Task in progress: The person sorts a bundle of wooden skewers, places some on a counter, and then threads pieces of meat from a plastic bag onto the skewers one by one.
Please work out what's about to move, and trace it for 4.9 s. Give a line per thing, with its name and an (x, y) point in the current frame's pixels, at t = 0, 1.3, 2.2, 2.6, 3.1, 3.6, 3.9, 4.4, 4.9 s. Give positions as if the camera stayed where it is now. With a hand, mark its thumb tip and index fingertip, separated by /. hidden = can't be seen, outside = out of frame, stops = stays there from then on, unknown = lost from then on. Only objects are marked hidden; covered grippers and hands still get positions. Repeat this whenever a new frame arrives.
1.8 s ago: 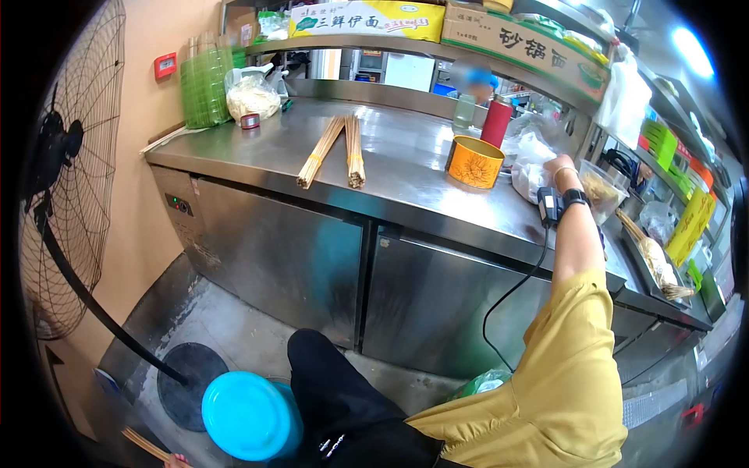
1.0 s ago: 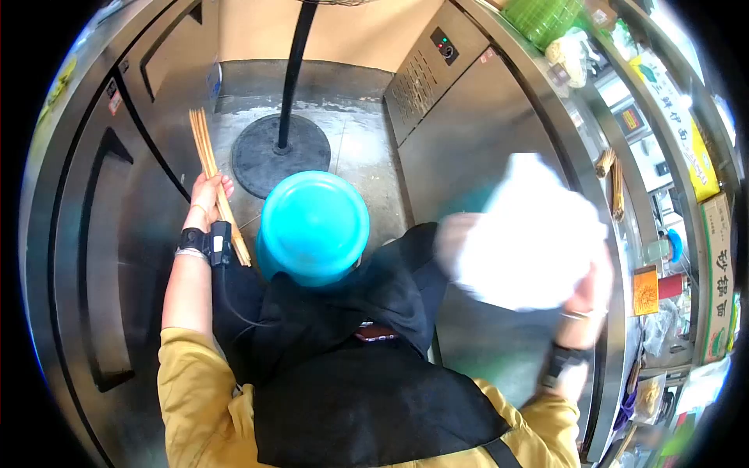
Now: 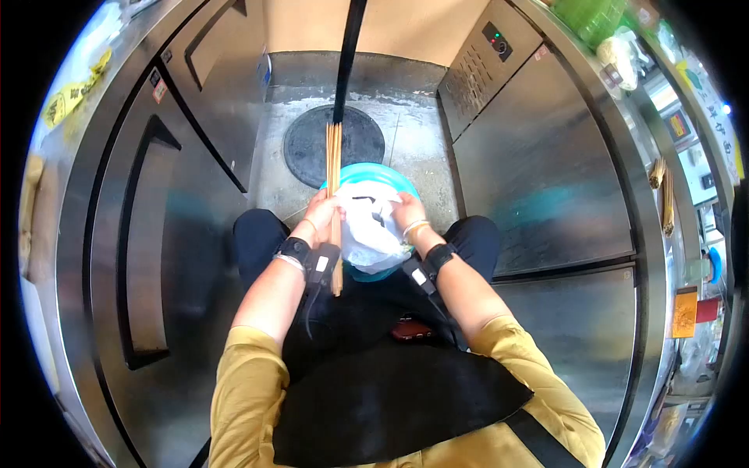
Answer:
bundle of wooden skewers: (335, 208) (372, 198) (425, 254) (442, 271) (439, 277) (428, 276) stops
white plastic bag of meat: (369, 226) (385, 229) (372, 215) stops
single wooden skewer: hidden hidden hidden (434, 287) (429, 290) (419, 288) stops
piece of raw meat: hidden hidden hidden hidden (349, 220) (363, 224) (362, 224) (364, 229) (366, 233)
left hand: (345, 194)/(343, 190) (372, 194)/(385, 186) (350, 220)/(351, 210) (360, 226)/(364, 217) (352, 223)/(354, 213) (365, 227)/(366, 219) (364, 230)/(365, 221) (365, 235)/(368, 227) (370, 239)/(372, 231)
right hand: (390, 200)/(391, 193) (394, 181)/(381, 172) (409, 240)/(412, 227) (433, 278)/(431, 278) (430, 287)/(426, 286) (420, 288)/(417, 287) stops

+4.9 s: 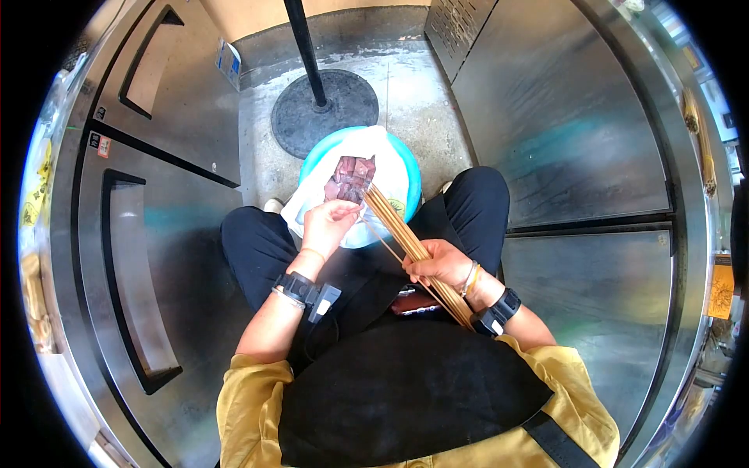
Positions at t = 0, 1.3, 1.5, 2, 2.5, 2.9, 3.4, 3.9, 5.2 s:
bundle of wooden skewers: (418, 254) (417, 251) (418, 248) (420, 249) (418, 247) (419, 248) (420, 250) (420, 249) (438, 239)
single wooden skewer: (411, 269) (410, 266) (410, 263) (412, 263) (410, 262) (411, 266) (411, 266) (411, 264) (418, 247)
left hand: (355, 216)/(356, 206) (358, 211)/(360, 202) (357, 208)/(358, 199) (357, 207)/(359, 198) (357, 207)/(359, 200) (342, 197)/(346, 189) (348, 202)/(352, 194) (354, 206)/(358, 197) (378, 202)/(381, 198)
right hand: (409, 271)/(407, 266) (408, 270)/(407, 265) (408, 268)/(408, 260) (409, 266)/(410, 258) (408, 265)/(408, 258) (411, 268)/(408, 261) (411, 268)/(407, 260) (411, 267)/(408, 260) (423, 258)/(423, 253)

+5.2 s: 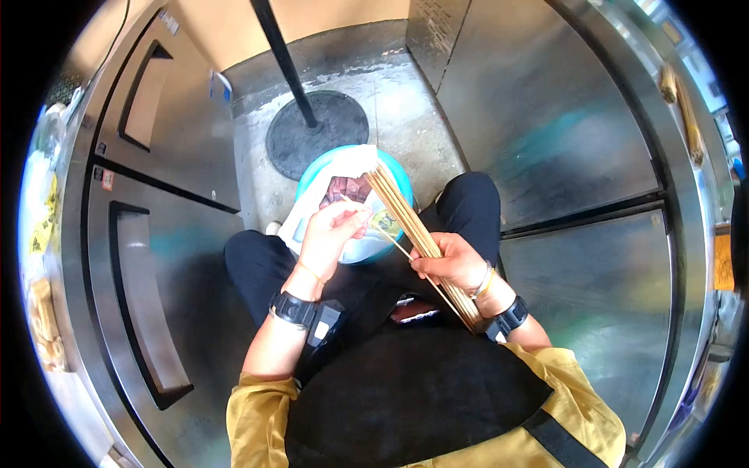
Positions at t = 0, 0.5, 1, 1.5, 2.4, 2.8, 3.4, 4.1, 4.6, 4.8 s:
bundle of wooden skewers: (426, 246) (481, 217) (484, 226) (510, 239) (571, 369) (560, 384) (420, 274) (416, 267) stops
single wooden skewer: (407, 255) (471, 246) (473, 264) (492, 291) (566, 373) hidden hidden hidden hidden hidden
piece of raw meat: hidden hidden hidden hidden hidden hidden (333, 216) (346, 215) (350, 217) (356, 218)
left hand: (365, 216)/(369, 212) (450, 279)/(459, 276) (459, 231)/(458, 217) (476, 240)/(478, 234) (490, 255)/(493, 253) (423, 233)/(430, 226) (325, 219)/(326, 206) (339, 221)/(343, 207) (347, 225)/(347, 211) (353, 227)/(353, 213)
right hand: (413, 266)/(413, 261) (463, 219)/(458, 217) (467, 229)/(466, 228) (493, 247)/(492, 245) (559, 386)/(561, 384) (545, 395)/(552, 392) (419, 285)/(416, 292) (403, 286)/(406, 284) (403, 281)/(408, 280) (404, 279)/(408, 277)

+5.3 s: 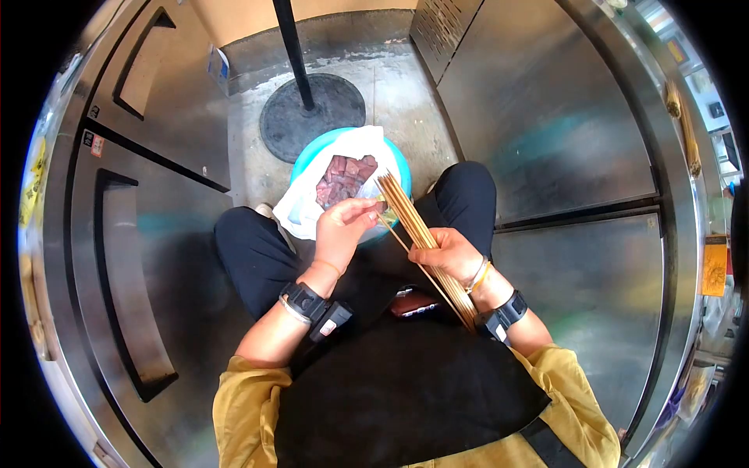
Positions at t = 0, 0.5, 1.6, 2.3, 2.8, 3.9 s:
piece of raw meat: (378, 207) (375, 210) (374, 212) (376, 209) (379, 208) (359, 216)
left hand: (373, 216)/(374, 202) (369, 213)/(370, 203) (369, 211)/(368, 208) (343, 190)/(348, 182) (352, 172)/(355, 162) (326, 194)/(328, 183)
right hand: (408, 256)/(414, 256) (408, 257)/(410, 256) (407, 261)/(408, 253) (420, 257)/(418, 246) (430, 250)/(422, 250) (408, 263)/(409, 256)

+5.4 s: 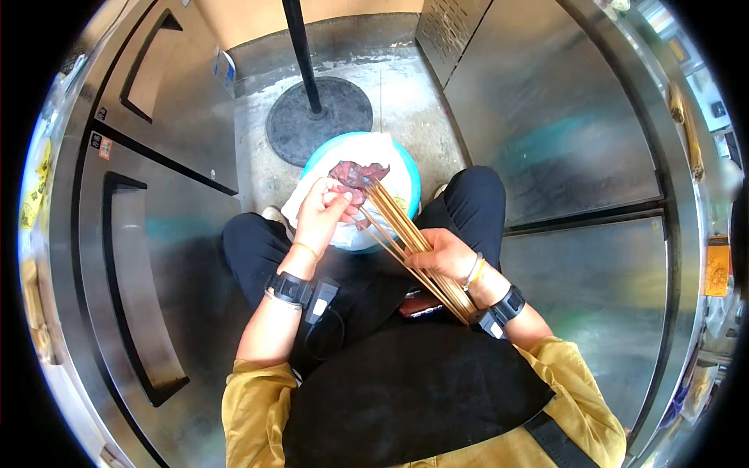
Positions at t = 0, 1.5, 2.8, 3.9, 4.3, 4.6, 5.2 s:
bundle of wooden skewers: (421, 248) (429, 245) (447, 232) (442, 241) stops
single wooden skewer: (412, 270) (420, 270) (439, 252) (428, 271) (430, 272) (431, 271) hidden
single wooden skewer: (410, 259) (418, 259) (440, 245) (430, 260) (431, 263) (433, 260) hidden
piece of raw meat: (363, 223) (372, 219) (396, 195) (374, 216) (380, 220) (383, 219) hidden
piece of raw meat: (353, 197) (361, 194) (398, 190) (377, 208) (383, 212) (385, 211) (378, 216)
left hand: (346, 194)/(344, 191) (357, 197)/(360, 186) (362, 176)/(363, 167) (335, 193)/(334, 183) (348, 181)/(346, 177) (348, 173)/(343, 167) (352, 189)/(356, 180)
right hand: (406, 262)/(406, 257) (413, 253)/(414, 255) (436, 243)/(427, 231) (428, 257)/(426, 246) (425, 258)/(425, 248) (426, 258)/(425, 249) (419, 261)/(420, 251)

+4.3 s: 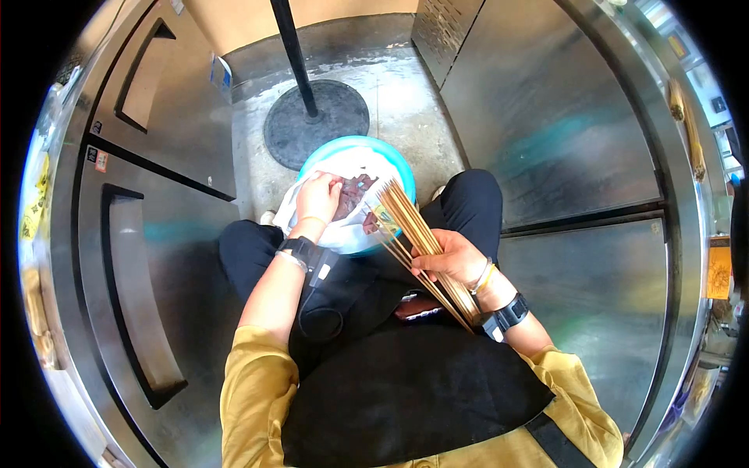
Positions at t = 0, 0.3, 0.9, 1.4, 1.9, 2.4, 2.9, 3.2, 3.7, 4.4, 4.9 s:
piece of raw meat: hidden hidden (344, 193) (353, 197) (364, 208) (371, 211) (360, 215) (365, 217) (376, 221) stops
left hand: (340, 187)/(338, 183) (341, 179)/(336, 173) (342, 196)/(346, 186) (349, 203)/(352, 192) (361, 211)/(365, 197) (368, 212)/(371, 199) (377, 220)/(380, 207) (310, 205)/(311, 195) (323, 200)/(323, 192) (326, 211)/(322, 206) (325, 202)/(326, 196)
right hand: (415, 265)/(415, 254) (415, 265)/(415, 255) (408, 268)/(410, 257) (409, 268)/(410, 257) (411, 267)/(413, 255) (411, 265)/(411, 252) (414, 266)/(408, 261) (416, 261)/(412, 258) (411, 263)/(410, 259) (409, 264)/(409, 263) (404, 267)/(404, 265)

